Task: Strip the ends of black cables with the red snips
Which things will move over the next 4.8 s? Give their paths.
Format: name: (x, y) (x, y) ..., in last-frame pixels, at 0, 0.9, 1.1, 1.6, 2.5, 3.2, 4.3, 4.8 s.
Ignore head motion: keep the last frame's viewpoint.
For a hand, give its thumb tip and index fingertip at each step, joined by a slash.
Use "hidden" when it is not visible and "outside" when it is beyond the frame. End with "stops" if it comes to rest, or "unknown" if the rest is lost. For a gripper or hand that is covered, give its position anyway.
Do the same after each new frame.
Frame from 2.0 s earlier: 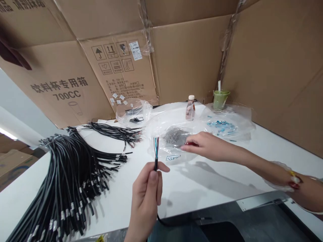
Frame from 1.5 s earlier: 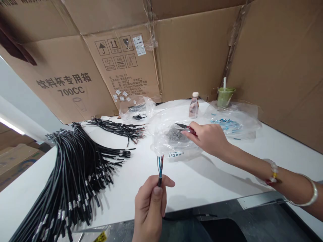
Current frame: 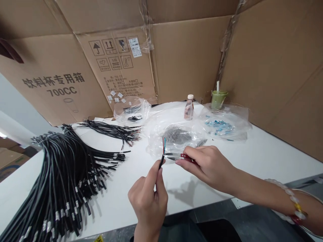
black cable: (160, 165) (162, 171) (164, 154) (158, 184) (159, 186) (150, 199) (131, 209) (138, 202)
red snips: (181, 157) (183, 162) (185, 146) (179, 125) (178, 126) (184, 126) (155, 170) (162, 162)
left hand: (158, 171)/(161, 161) (158, 177)/(162, 165) (162, 159)/(164, 152) (171, 133)/(165, 131) (169, 135)/(164, 133) (156, 137)/(164, 142) (130, 183)/(141, 209) (138, 174)/(144, 197)
right hand: (178, 161)/(188, 166) (182, 169)/(192, 170) (178, 149)/(190, 156) (175, 128)/(183, 130) (173, 128)/(182, 131) (180, 120)/(188, 133) (150, 182)/(163, 173) (154, 169)/(171, 171)

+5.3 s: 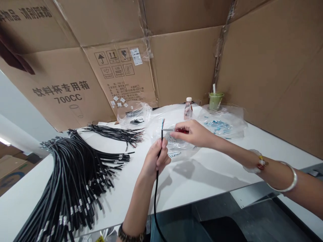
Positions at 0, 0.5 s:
black cable: (157, 178) (163, 169)
red snips: (177, 130) (177, 141)
left hand: (162, 137)/(165, 148) (161, 121)/(166, 125)
right hand: (170, 135)/(184, 138) (167, 139)/(169, 143)

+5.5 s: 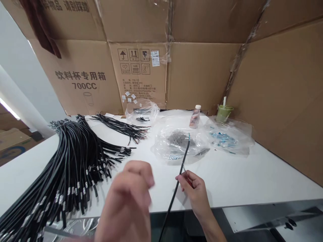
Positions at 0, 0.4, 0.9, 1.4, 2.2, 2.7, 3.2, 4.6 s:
black cable: (178, 183) (169, 174) (150, 179) (150, 190) (150, 189) (146, 198) (149, 196) (142, 193)
red snips: (188, 178) (174, 206) (184, 165) (172, 164) (173, 171) outside (174, 238) (179, 183)
right hand: (177, 175)/(181, 185) (157, 207)/(167, 213) (172, 163)/(168, 164) (161, 171)/(158, 174) (160, 169)/(156, 171) (156, 225)/(144, 226) (156, 199)/(148, 213) (168, 194)/(163, 181)

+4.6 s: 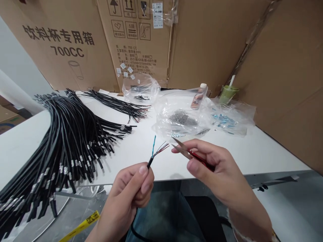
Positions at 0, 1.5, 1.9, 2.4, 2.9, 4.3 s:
black cable: (150, 163) (154, 165) (155, 168) (165, 184) (163, 182) (138, 183)
red snips: (193, 154) (178, 139) (176, 140) (203, 140) (182, 156) (171, 217)
left hand: (147, 165)/(142, 197) (151, 170)/(150, 197) (152, 169)/(148, 199) (162, 187)/(155, 215) (157, 188)/(158, 204) (141, 181)/(148, 182)
right hand: (181, 164)/(174, 152) (159, 145)/(156, 150) (157, 143)/(152, 154) (174, 165)/(179, 170) (184, 164)/(203, 173) (167, 195)/(171, 174)

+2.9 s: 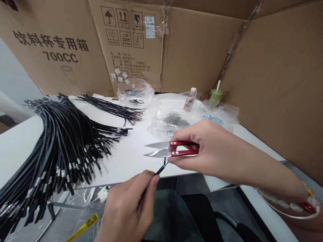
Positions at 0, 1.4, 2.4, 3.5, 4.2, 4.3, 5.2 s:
black cable: (158, 172) (137, 172) hidden (93, 214) (115, 208) (116, 207) (120, 186)
red snips: (173, 149) (164, 193) hidden hidden (169, 227) (173, 204) (152, 193)
left hand: (153, 179)/(155, 193) (139, 173)/(145, 173) (80, 229)/outside (94, 211)/(119, 217) (135, 236)/(109, 222) (146, 219)/(112, 220) (130, 173)/(122, 203)
right hand: (175, 155)/(190, 160) (161, 177)/(164, 163) unknown

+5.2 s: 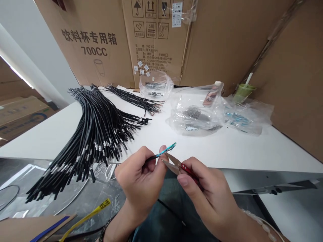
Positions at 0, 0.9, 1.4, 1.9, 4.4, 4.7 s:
black cable: (152, 158) (153, 158) (155, 157) (166, 177) hidden hidden
red snips: (181, 168) (179, 166) (197, 146) (195, 146) hidden (227, 119)
left hand: (160, 149)/(154, 171) (158, 148)/(154, 169) (163, 150)/(156, 172) (183, 173)/(154, 185) unknown
right hand: (177, 177)/(184, 186) (176, 172)/(188, 187) (168, 153)/(173, 147) (168, 167)/(169, 166) unknown

